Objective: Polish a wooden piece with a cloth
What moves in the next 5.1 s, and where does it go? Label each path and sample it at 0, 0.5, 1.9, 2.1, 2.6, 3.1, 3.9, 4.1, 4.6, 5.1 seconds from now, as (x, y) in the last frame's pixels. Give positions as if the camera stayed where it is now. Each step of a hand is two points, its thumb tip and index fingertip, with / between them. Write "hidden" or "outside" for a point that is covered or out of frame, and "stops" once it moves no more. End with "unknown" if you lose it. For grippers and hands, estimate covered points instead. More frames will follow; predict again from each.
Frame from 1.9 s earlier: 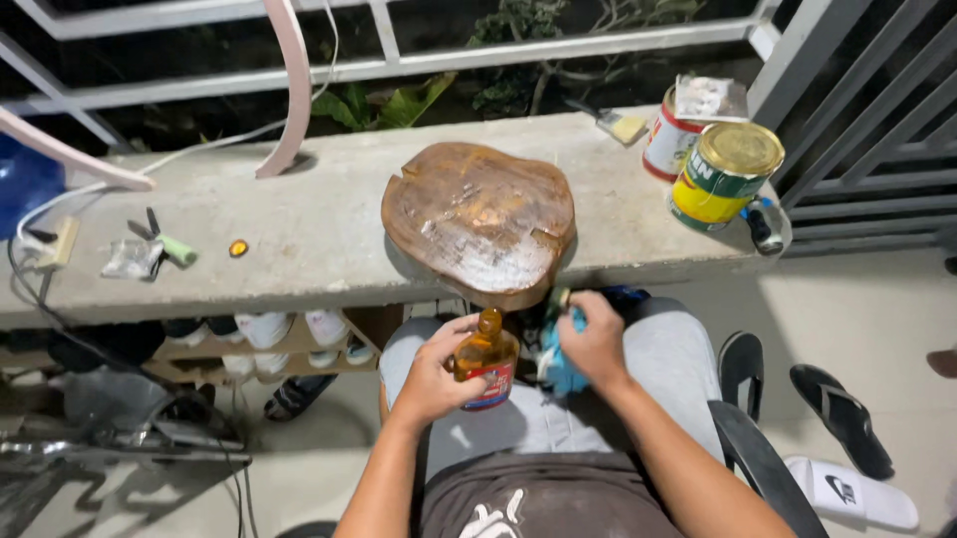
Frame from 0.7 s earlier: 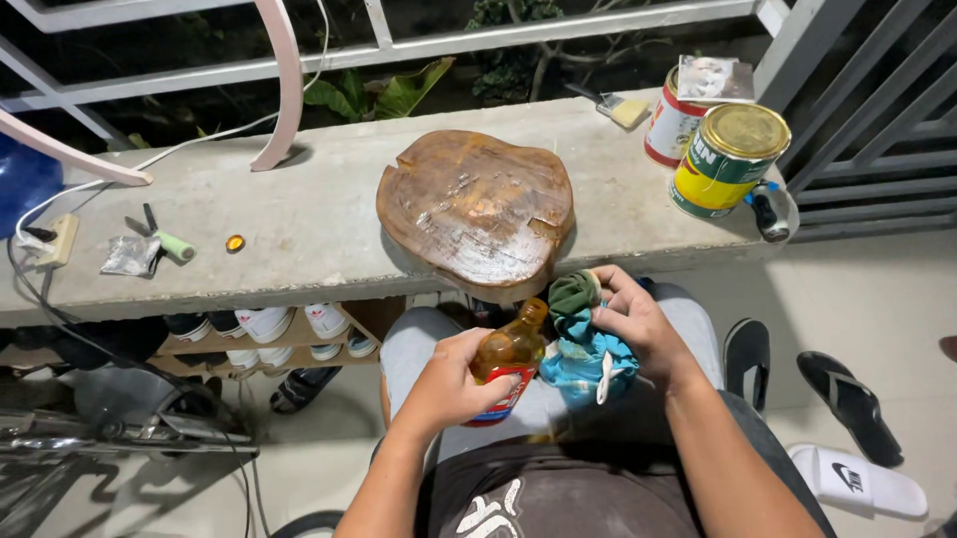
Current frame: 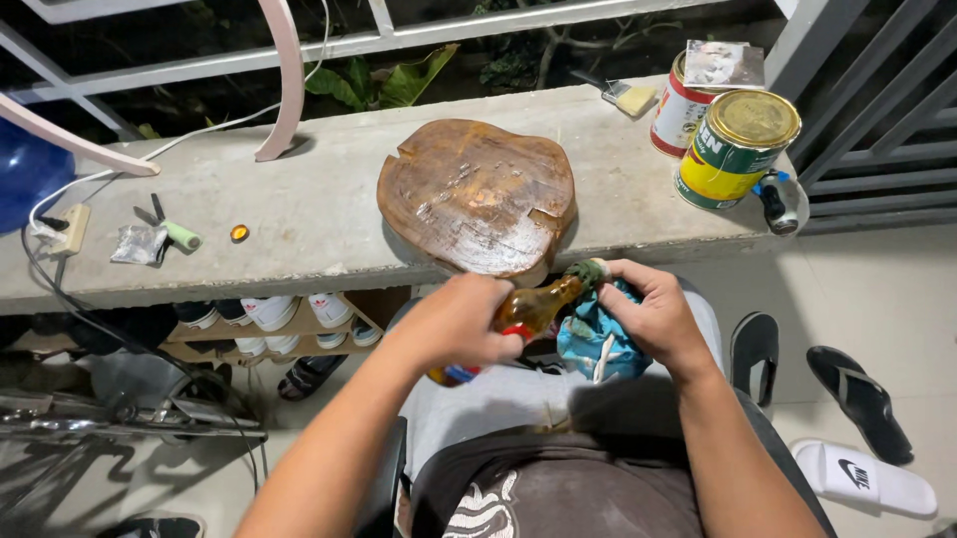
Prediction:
amber varnish bottle with red label: (520, 317) (534, 284) (484, 323) (483, 325) (486, 329) (483, 331) stops
blue and green cloth: (598, 329) (603, 314) (550, 310) (552, 330) (553, 296) (540, 306) (549, 328) (537, 319) stops
left hand: (517, 343)/(509, 319) (544, 308)/(519, 280) (498, 333)/(487, 311) (496, 334)/(486, 313) (497, 340)/(487, 319) (495, 339)/(485, 320) (490, 341)/(482, 323) stops
right hand: (595, 288)/(585, 278) (616, 270)/(607, 264) (566, 279)/(565, 269) (567, 290)/(567, 286) (571, 263)/(570, 254) (548, 277)/(539, 260) (567, 290)/(567, 288) (554, 288)/(554, 282) (546, 300)/(543, 297) (545, 285)/(537, 280)

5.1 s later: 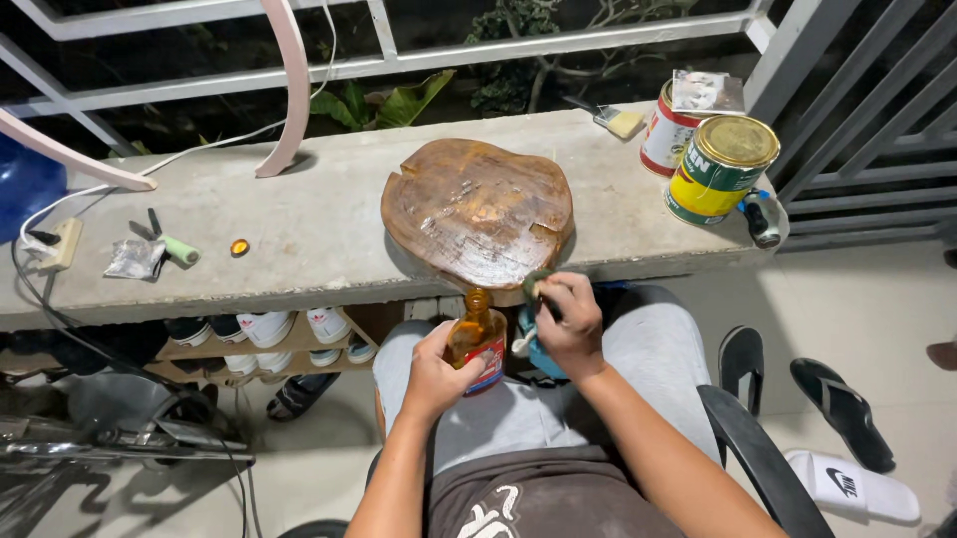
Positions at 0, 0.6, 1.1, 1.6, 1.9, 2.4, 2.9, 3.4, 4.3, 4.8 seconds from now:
amber varnish bottle with red label: (477, 344) (478, 341) (473, 341) (469, 341) (460, 335) (457, 337) (462, 339) (476, 341) (495, 335) (532, 300)
blue and green cloth: (534, 332) (536, 329) (547, 314) (506, 264) (578, 344) (572, 337) (560, 323) (540, 353) (567, 332) (590, 329)
left hand: (490, 354)/(478, 335) (488, 353)/(478, 334) (481, 354)/(473, 334) (478, 351)/(470, 332) (472, 347)/(461, 328) (468, 347)/(458, 328) (474, 349)/(462, 330) (484, 352)/(475, 332) (498, 357)/(484, 337) (548, 311)/(528, 294)
right hand: (541, 296)/(534, 291) (541, 313)/(533, 313) (565, 279)/(555, 270) (520, 263)/(511, 259) (553, 293)/(538, 285) (553, 288)/(535, 275) (557, 289)/(548, 280) (555, 321)/(547, 312) (554, 298)/(552, 284) (601, 286)/(602, 281)

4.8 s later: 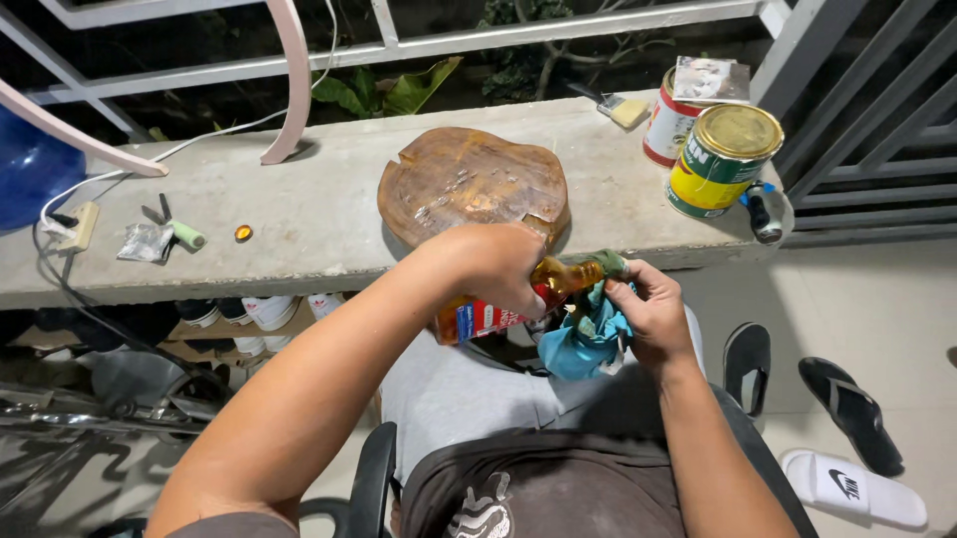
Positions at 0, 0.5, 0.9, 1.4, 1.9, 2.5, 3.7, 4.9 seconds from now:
amber varnish bottle with red label: (523, 296) (490, 305) (490, 326) (465, 331) (462, 332) (452, 330) (439, 332) (372, 248)
blue and green cloth: (586, 326) (553, 323) (536, 335) (532, 341) (523, 355) (494, 325) (505, 316) (526, 354)
left hand: (538, 308)/(521, 290) (489, 334)/(477, 312) (495, 351)/(491, 314) (476, 344)/(467, 317) (472, 342)/(463, 318) (466, 343)/(454, 323) (450, 341)/(437, 319) (384, 255)/(379, 237)
right hand: (598, 282)/(600, 277) (558, 273)/(556, 274) (543, 287)/(541, 286) (533, 292)/(526, 281) (513, 303)/(504, 304) (495, 298)/(485, 290) (510, 308)/(501, 308) (540, 309)/(541, 305)

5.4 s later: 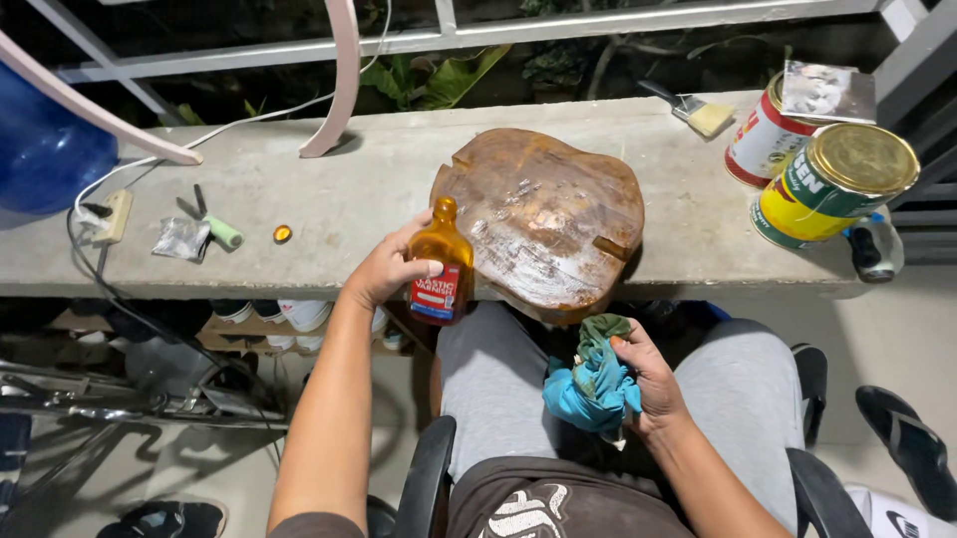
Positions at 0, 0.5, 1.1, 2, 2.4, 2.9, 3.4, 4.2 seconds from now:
amber varnish bottle with red label: (440, 266) (465, 300) (493, 317) (457, 325) (370, 298) (443, 329) (517, 369) (316, 198)
blue and green cloth: (592, 383) (627, 369) (639, 348) (663, 381) (643, 396) (651, 379) (678, 409) (332, 195)
round wooden slab: (538, 220) (544, 222) (548, 208) (556, 202) stops
left hand: (445, 277)/(455, 249) (467, 320)/(473, 282) (502, 338)/(500, 294) (471, 336)/(460, 301) (383, 299)/(360, 281) (460, 334)/(440, 313) (526, 377)/(511, 352) (338, 195)/(308, 191)
right hand: (610, 339)/(605, 326) (656, 330)/(648, 307) (680, 302)/(677, 276) (661, 312)/(656, 302) (626, 317)/(620, 303) (685, 301)/(670, 279) (680, 326)/(663, 296) (373, 152)/(369, 129)

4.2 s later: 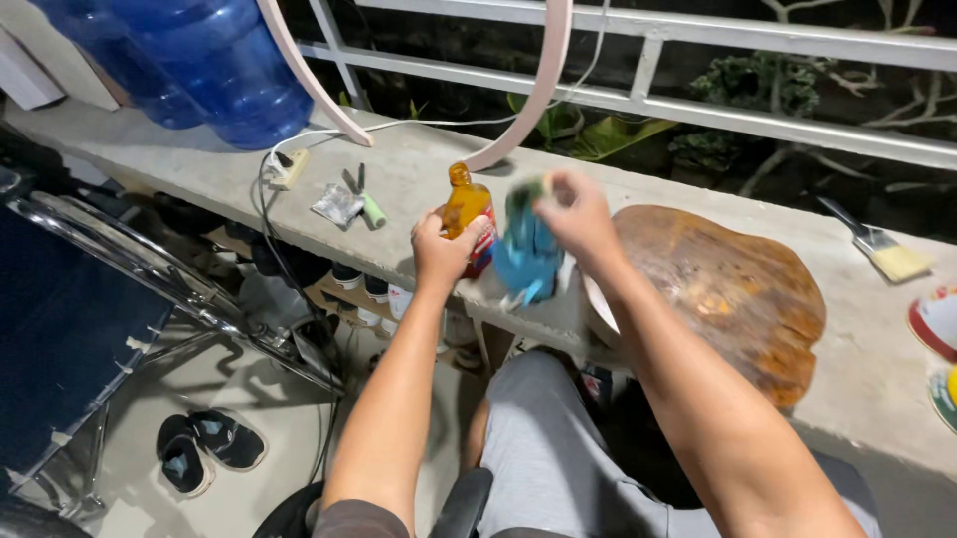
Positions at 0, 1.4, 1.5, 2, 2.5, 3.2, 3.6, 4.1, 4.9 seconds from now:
blue and green cloth: (526, 248) (522, 270) stops
small bottle cap: hidden (415, 232) (418, 223) (469, 181) (455, 185) stops
green-handled chisel: (366, 203) (366, 203) (366, 203) (366, 203) (366, 203) (366, 203) (366, 203) (356, 204) (543, 338)
left hand: (483, 224)/(457, 212) (427, 238)/(410, 214) (431, 235)/(411, 211) (456, 231)/(426, 195) (470, 225)/(449, 197) (469, 224)/(447, 200) (431, 226)/(413, 205) (379, 205)/(359, 224) (541, 377)/(548, 389)
right hand: (535, 200)/(539, 179) (468, 263)/(460, 247) (466, 256)/(457, 237) (470, 196)/(464, 172) (456, 180)/(444, 180) (446, 193)/(467, 178) (516, 211)/(505, 194) (483, 325)/(478, 323) (547, 345)/(537, 327)

